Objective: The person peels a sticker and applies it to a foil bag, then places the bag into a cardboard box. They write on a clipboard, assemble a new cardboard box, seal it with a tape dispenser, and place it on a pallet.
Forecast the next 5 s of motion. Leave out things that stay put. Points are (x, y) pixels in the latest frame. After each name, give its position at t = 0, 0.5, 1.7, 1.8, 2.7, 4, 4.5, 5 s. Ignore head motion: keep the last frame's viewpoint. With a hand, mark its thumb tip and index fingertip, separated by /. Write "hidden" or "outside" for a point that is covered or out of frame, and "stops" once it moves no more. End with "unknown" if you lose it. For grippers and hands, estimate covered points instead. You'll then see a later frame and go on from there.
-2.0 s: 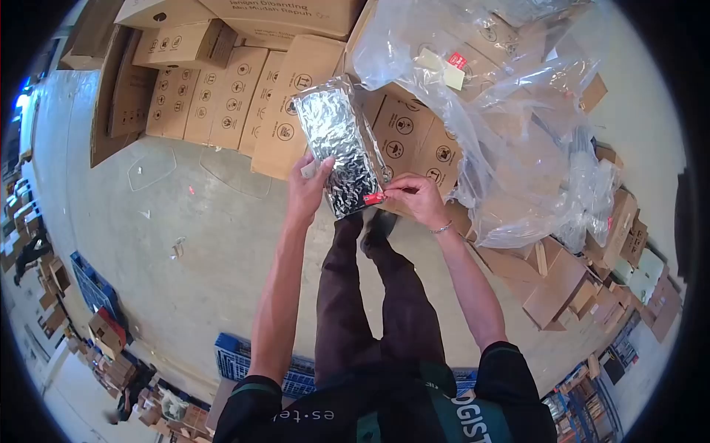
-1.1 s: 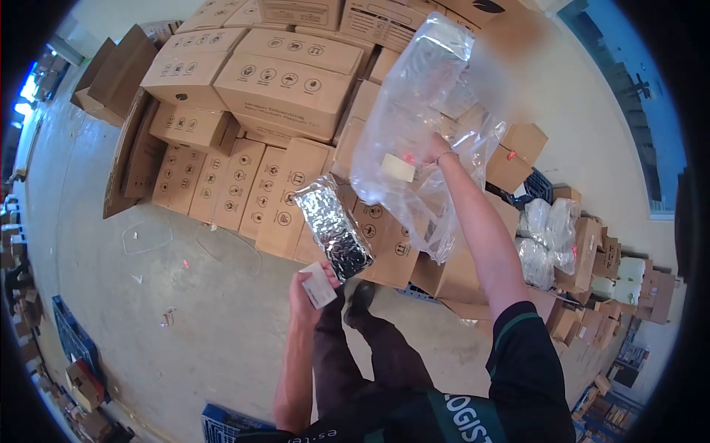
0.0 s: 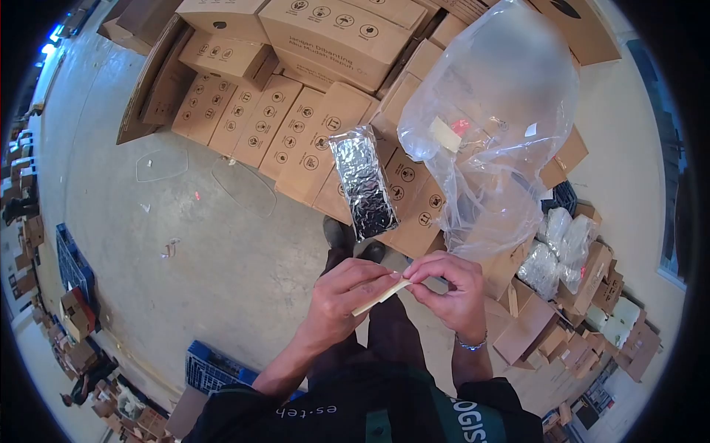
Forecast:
smooth silver foil bag: hidden hidden hidden hidden hidden (601, 149) (362, 218) (363, 189)
white printed label: (384, 292) (377, 292) (370, 212) (371, 177) (362, 178) (362, 178) hidden hidden
white printed label: hidden (349, 322) (260, 247) (262, 235) (331, 253) (296, 235) (297, 236) (317, 210)
yellow label backing paper: (382, 296) (379, 302) (289, 223) (274, 207) (372, 245) hidden hidden hidden
left hand: (385, 292)/(397, 276) (373, 304)/(382, 282) (271, 234)/(274, 230) (257, 218)/(263, 208) (348, 249)/(348, 246) (305, 228)/(311, 229) (302, 220)/(310, 219) (339, 202)/(337, 206)
right hand: (410, 285)/(417, 277) (399, 294)/(411, 287) (389, 217)/(392, 214) (389, 190)/(390, 188) (378, 257)/(385, 237) (588, 174)/(601, 134) (421, 258)/(410, 221) (396, 248)/(399, 223)

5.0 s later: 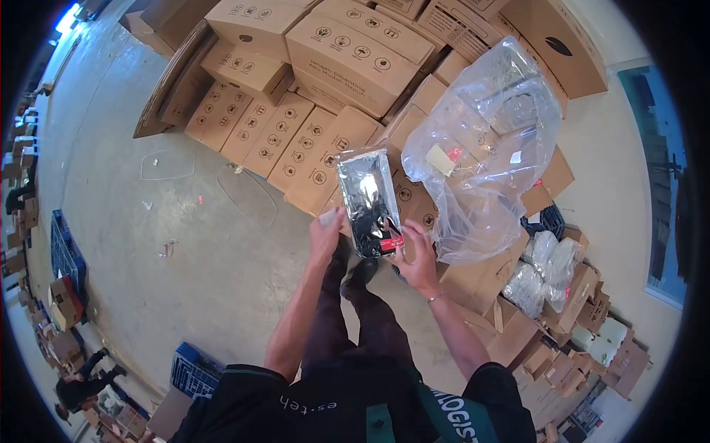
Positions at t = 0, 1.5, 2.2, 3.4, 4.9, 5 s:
small red sticker: (392, 244) (395, 243) (399, 244) hidden (472, 160) (472, 160)
white printed label: (328, 218) (363, 231) (368, 230) (353, 254) (396, 257) (394, 260)
left hand: (349, 212)/(345, 217) (375, 239)/(362, 221) (378, 237)/(364, 222) (352, 235)/(370, 231) (393, 271)/(398, 259) (392, 271)/(396, 259)
right hand: (395, 254)/(399, 232) (404, 238)/(406, 239) (409, 245)/(416, 236) (459, 149)/(462, 149) (408, 263)/(414, 252) (408, 265)/(413, 256)

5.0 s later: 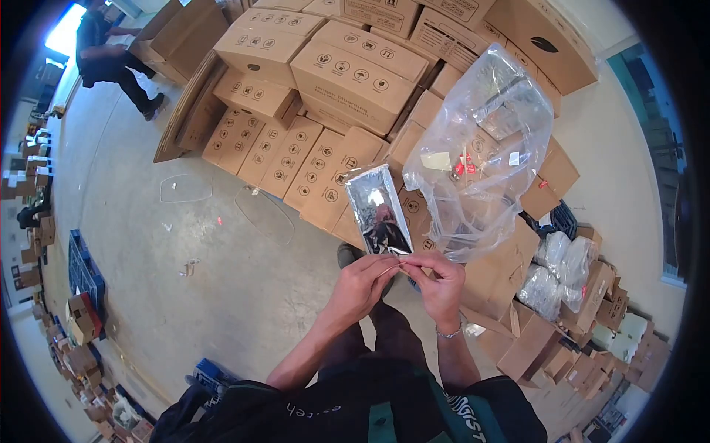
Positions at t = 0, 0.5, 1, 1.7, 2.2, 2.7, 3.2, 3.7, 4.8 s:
smooth silver foil bag: (378, 212) (378, 212) (378, 212) (378, 212) (378, 212) (378, 212) (378, 212) (374, 213) (412, 389)
white printed label: (394, 261) (381, 274) (382, 280) (393, 291) (359, 259) (368, 181) (371, 211) (372, 212) (402, 390)
yellow label backing paper: hidden (379, 278) (381, 283) (384, 271) (310, 260) (351, 272) (361, 261) (360, 264) hidden
left hand: (392, 271)/(396, 260) (372, 277)/(382, 263) (377, 278)/(385, 261) (376, 288)/(383, 270) (297, 266)/(293, 262) (354, 251)/(349, 242) (361, 217)/(348, 219) (362, 210)/(351, 206) (419, 359)/(435, 359)
right hand: (407, 265)/(411, 256) (397, 271)/(402, 264) (399, 275)/(405, 270) (393, 274)/(400, 269) (376, 256)/(378, 254) (385, 185)/(385, 180) (384, 212)/(388, 212) (384, 211)/(409, 198) (435, 370)/(432, 350)

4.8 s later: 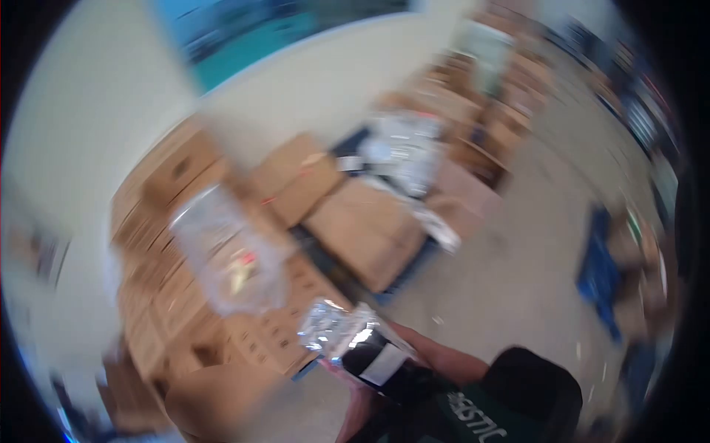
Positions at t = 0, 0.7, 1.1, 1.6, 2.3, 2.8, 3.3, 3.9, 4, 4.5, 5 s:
crinkled silver foil bag: (324, 327) (591, 301) (635, 299) (654, 304) (663, 293) (638, 287) (637, 293) stops
smooth silver foil bag: (379, 357) (600, 340) (637, 322) (655, 320) (664, 307) (644, 298) (646, 313) stops
white printed label: (384, 364) (576, 349) (619, 336) (644, 329) (659, 314) (640, 297) (643, 314) stops
left hand: (331, 348)/(354, 330) (617, 302)/(618, 311) (651, 286)/(651, 306) (668, 290)/(665, 307) (671, 281)/(671, 293) (652, 280)/(649, 288) (653, 290)/(651, 299) (660, 297)/(655, 302) (655, 303)/(650, 305) (654, 312)/(652, 314) (651, 308)/(651, 304)
right hand: (367, 331)/(359, 327) (621, 327)/(612, 324) (651, 324)/(645, 320) (666, 319)/(662, 316) unknown

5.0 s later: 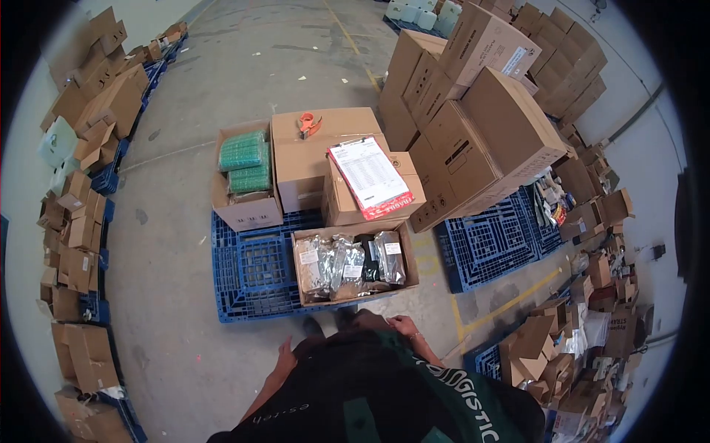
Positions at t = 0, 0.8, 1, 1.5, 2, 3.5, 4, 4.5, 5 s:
black pen: hidden hidden (393, 243) (393, 199) (403, 177) (370, 358) hidden hidden hidden
left hand: (294, 351)/(293, 340) (336, 320)/(338, 311) (331, 294)/(331, 289) (411, 214)/(399, 200) (333, 333)/(332, 339) (377, 355)/(367, 339) (398, 382)/(399, 374) (442, 331)/(438, 328) (411, 323)/(408, 328)
right hand: (386, 317)/(388, 322) (404, 274)/(405, 275) (402, 250)/(398, 239) (388, 193)/(388, 196) (391, 172)/(396, 174) (430, 314)/(426, 306) (468, 328)/(469, 328) (489, 309)/(486, 312) (496, 190)/(496, 190)

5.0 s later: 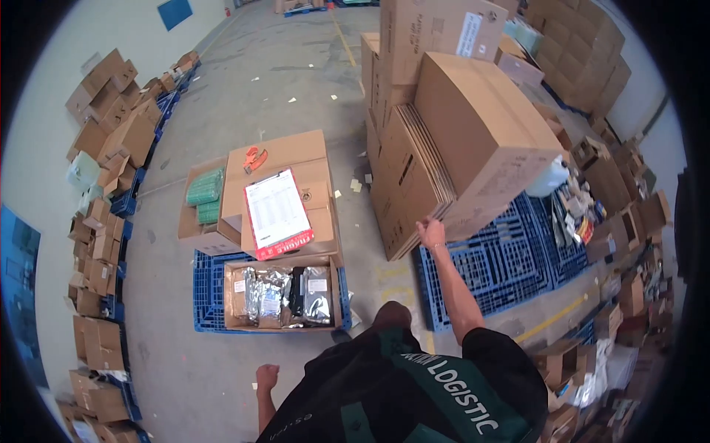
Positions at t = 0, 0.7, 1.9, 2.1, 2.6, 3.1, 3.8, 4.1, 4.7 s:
large foldable cardboard box: (404, 186) (399, 190) (318, 336) (258, 321) (127, 274) (197, 297) (199, 289) (200, 293) (199, 302)
left hand: (280, 368)/(281, 371) (355, 395)/(355, 399) outside outside (136, 349)/(141, 350) (147, 279)/(160, 286) (152, 268)/(151, 261) (145, 306)/(144, 299) (164, 324)/(160, 318)
right hand: (417, 223)/(423, 222) (403, 166)/(409, 166) (222, 380)/(221, 370) (176, 357)/(175, 343) (117, 311)/(117, 301) (174, 316)/(178, 308) (171, 304)/(172, 300) (170, 264)/(171, 261) (175, 314)/(178, 318)

